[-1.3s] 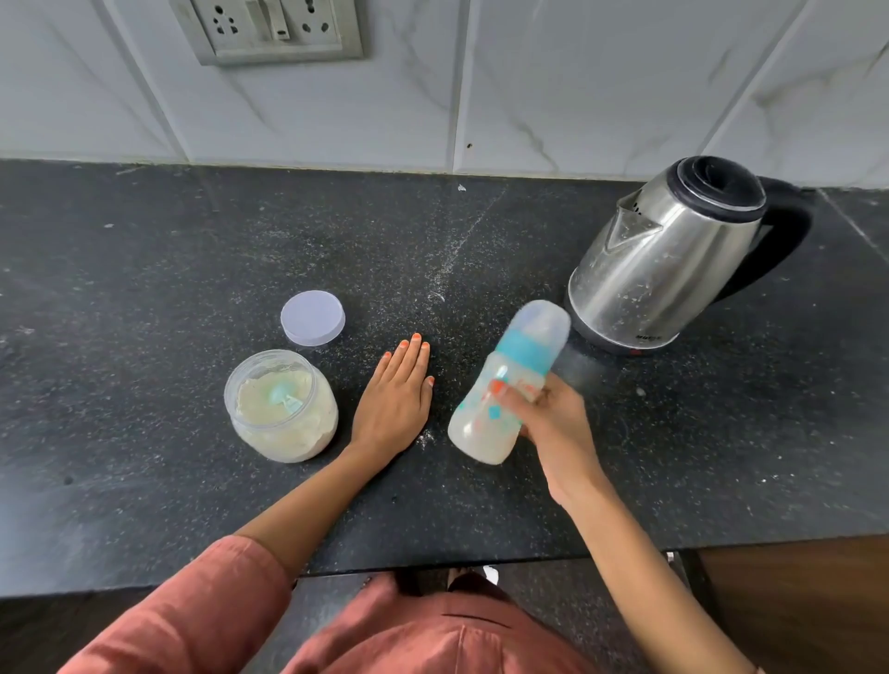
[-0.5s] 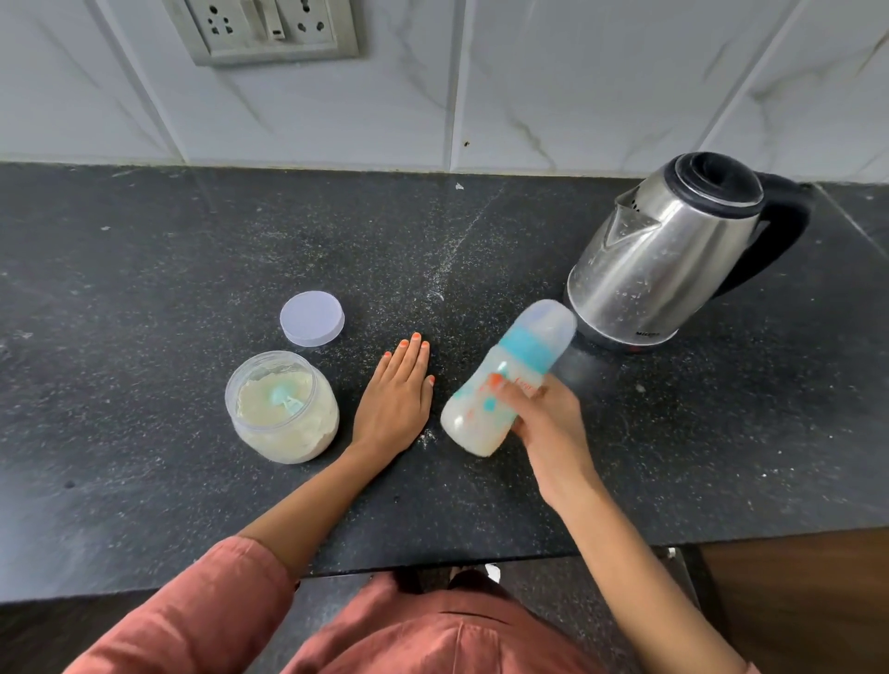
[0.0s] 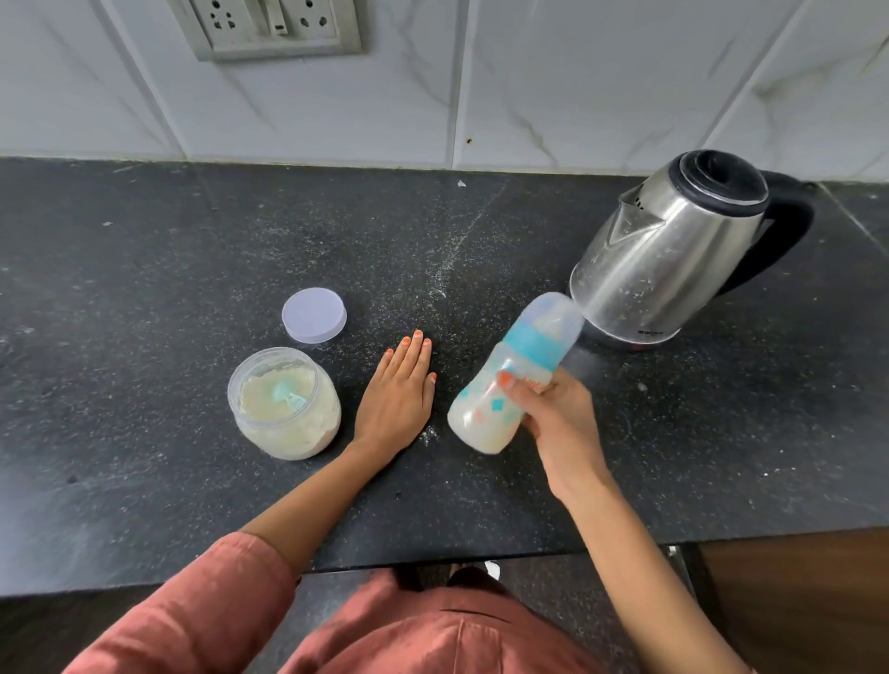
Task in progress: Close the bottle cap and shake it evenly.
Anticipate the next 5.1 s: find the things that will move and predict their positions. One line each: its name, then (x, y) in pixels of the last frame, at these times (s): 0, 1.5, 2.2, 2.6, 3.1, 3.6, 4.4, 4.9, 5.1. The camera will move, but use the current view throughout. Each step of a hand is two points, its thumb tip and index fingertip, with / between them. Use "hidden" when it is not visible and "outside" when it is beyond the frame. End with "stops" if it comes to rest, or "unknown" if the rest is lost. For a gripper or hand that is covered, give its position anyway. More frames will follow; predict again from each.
baby bottle with blue collar and clear cap: (514, 374) (516, 377) (530, 358) (520, 364) (513, 372) (580, 328) (575, 333) (527, 356) (561, 337)
right hand: (503, 374)/(508, 354) (512, 371)/(506, 356) (520, 345)/(522, 333) (507, 356)/(512, 339) (498, 376)/(504, 350) (561, 317)/(571, 303) (559, 320)/(562, 307) (518, 345)/(518, 330) (551, 327)/(553, 314)

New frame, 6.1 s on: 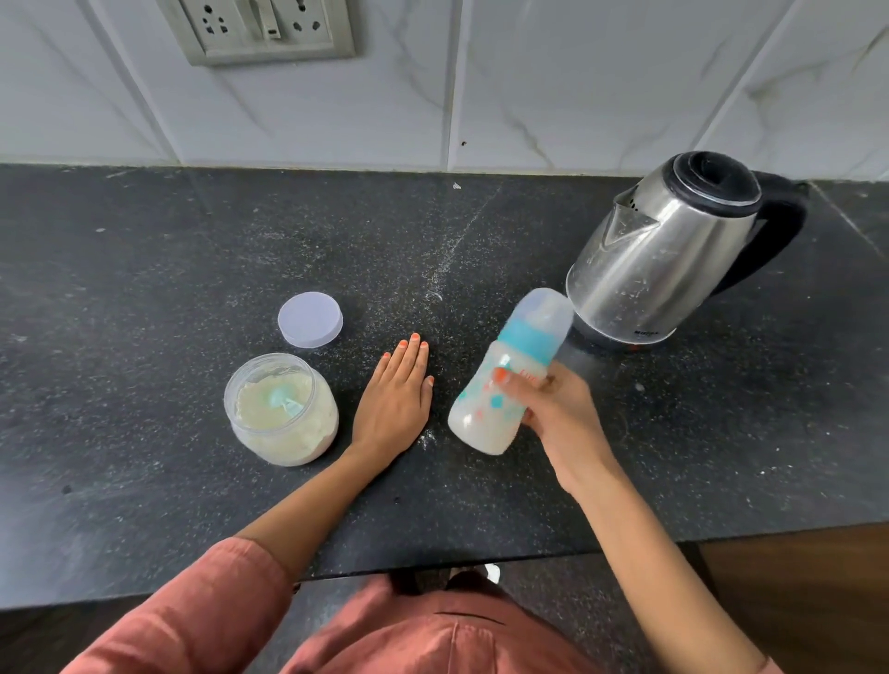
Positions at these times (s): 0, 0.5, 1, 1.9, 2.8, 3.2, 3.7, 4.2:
baby bottle with blue collar and clear cap: (511, 371) (535, 347) (571, 331) (556, 343) (512, 374) (519, 368) (525, 359) (578, 336)
right hand: (490, 373)/(501, 351) (521, 339)/(527, 322) (556, 319)/(561, 305) (539, 330)/(545, 314) (508, 372)/(503, 354) (513, 360)/(510, 343) (518, 355)/(515, 334) (566, 322)/(571, 308)

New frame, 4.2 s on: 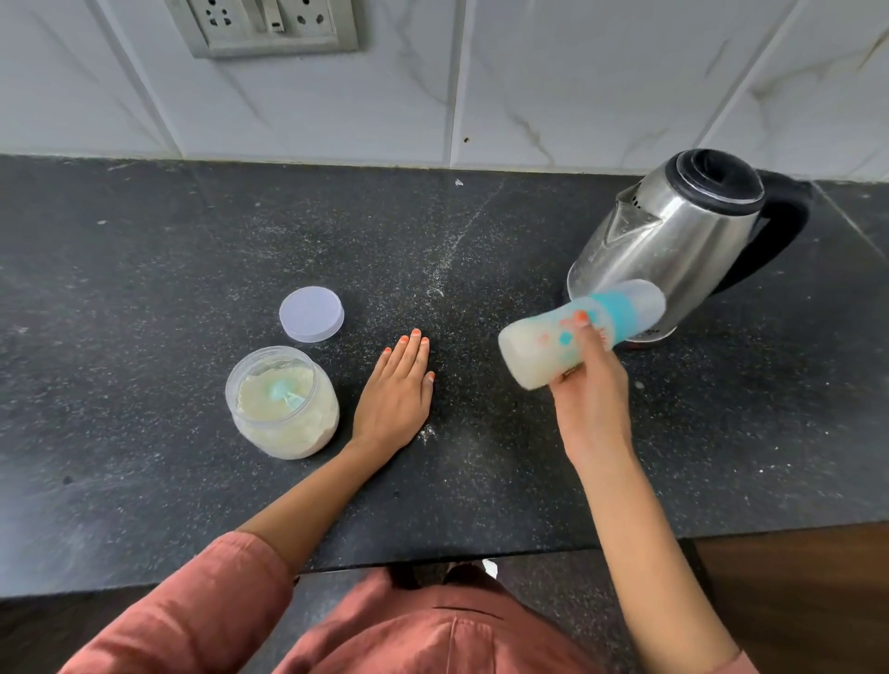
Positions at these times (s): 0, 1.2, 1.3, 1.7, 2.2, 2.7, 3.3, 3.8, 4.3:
baby bottle with blue collar and clear cap: (579, 332) (557, 341) (571, 339) (574, 337) (528, 362) (505, 373) (571, 339) (560, 343) (513, 364)
right hand: (568, 318)/(573, 304) (543, 333)/(548, 315) (552, 329)/(558, 311) (557, 324)/(564, 306) (514, 353)/(519, 336) (480, 382)/(492, 356) (559, 327)/(560, 311) (544, 332)/(551, 315) (498, 357)/(502, 340)

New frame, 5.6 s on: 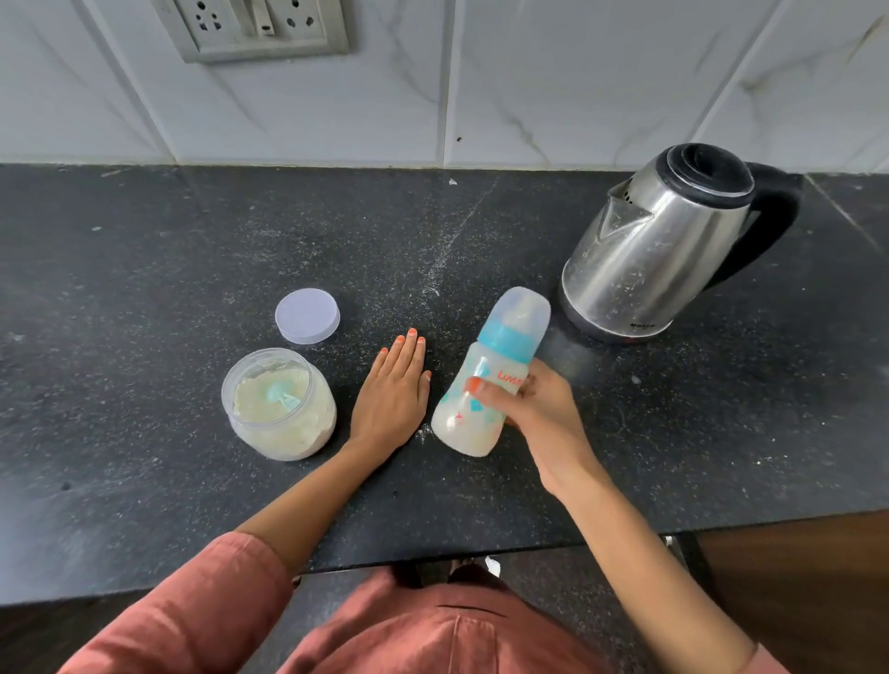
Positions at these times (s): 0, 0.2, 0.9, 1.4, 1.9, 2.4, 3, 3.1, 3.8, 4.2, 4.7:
baby bottle with blue collar and clear cap: (492, 371) (557, 331) (521, 349) (564, 327) (530, 346) (502, 372) (557, 332) (568, 328) (539, 339) (540, 345) (565, 339)
right hand: (467, 383)/(480, 358) (537, 322)/(545, 306) (501, 352)/(510, 329) (544, 319)/(550, 306) (511, 340)/(519, 323) (480, 378)/(488, 354) (542, 323)/(547, 307) (544, 317)/(553, 300) (522, 335)/(529, 312) (530, 336)/(532, 318) (544, 327)/(550, 309)

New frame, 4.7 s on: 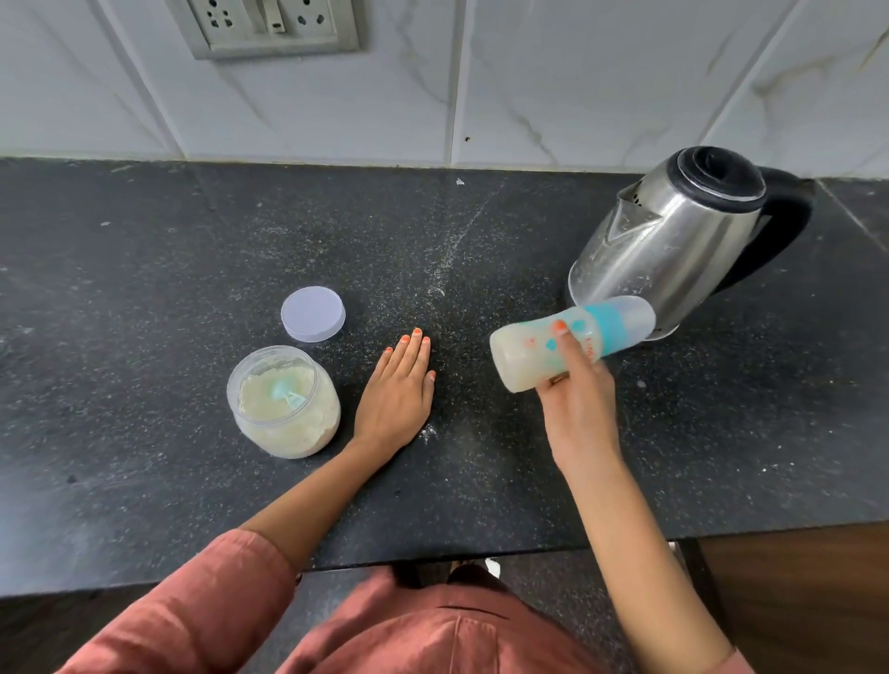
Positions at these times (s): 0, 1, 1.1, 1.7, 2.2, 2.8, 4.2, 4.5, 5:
baby bottle with blue collar and clear cap: (571, 342) (497, 380) (529, 353) (528, 351) (494, 382) (566, 335) (499, 373) (545, 344) (506, 373)
right hand: (550, 330)/(557, 311) (476, 386)/(484, 364) (515, 344)/(520, 329) (511, 343)/(518, 329) (471, 390)/(483, 365) (551, 323)/(553, 309) (480, 371)/(484, 353) (530, 333)/(535, 317) (485, 370)/(494, 349)

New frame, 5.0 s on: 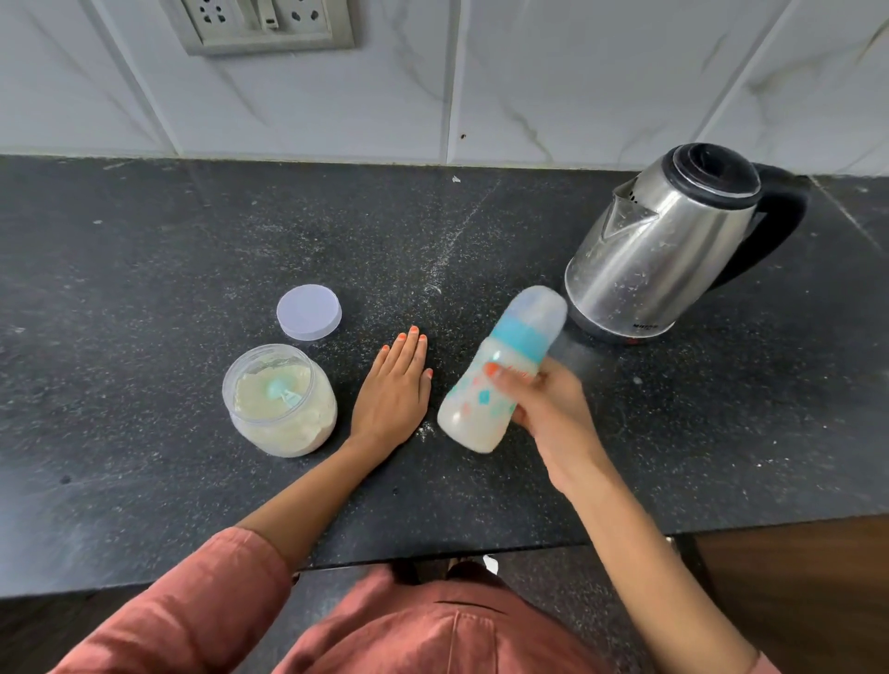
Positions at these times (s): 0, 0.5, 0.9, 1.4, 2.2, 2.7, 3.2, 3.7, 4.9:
baby bottle with blue collar and clear cap: (503, 370) (498, 374) (489, 374) (527, 350) (514, 352) (556, 329) (569, 325) (514, 354) (537, 339)
right hand: (482, 367)/(491, 347) (481, 375)/(488, 357) (470, 380)/(475, 355) (514, 343)/(521, 326) (507, 348)/(505, 329) (547, 315)/(548, 302) (554, 315)/(559, 300) (498, 350)/(506, 329) (526, 332)/(529, 314)

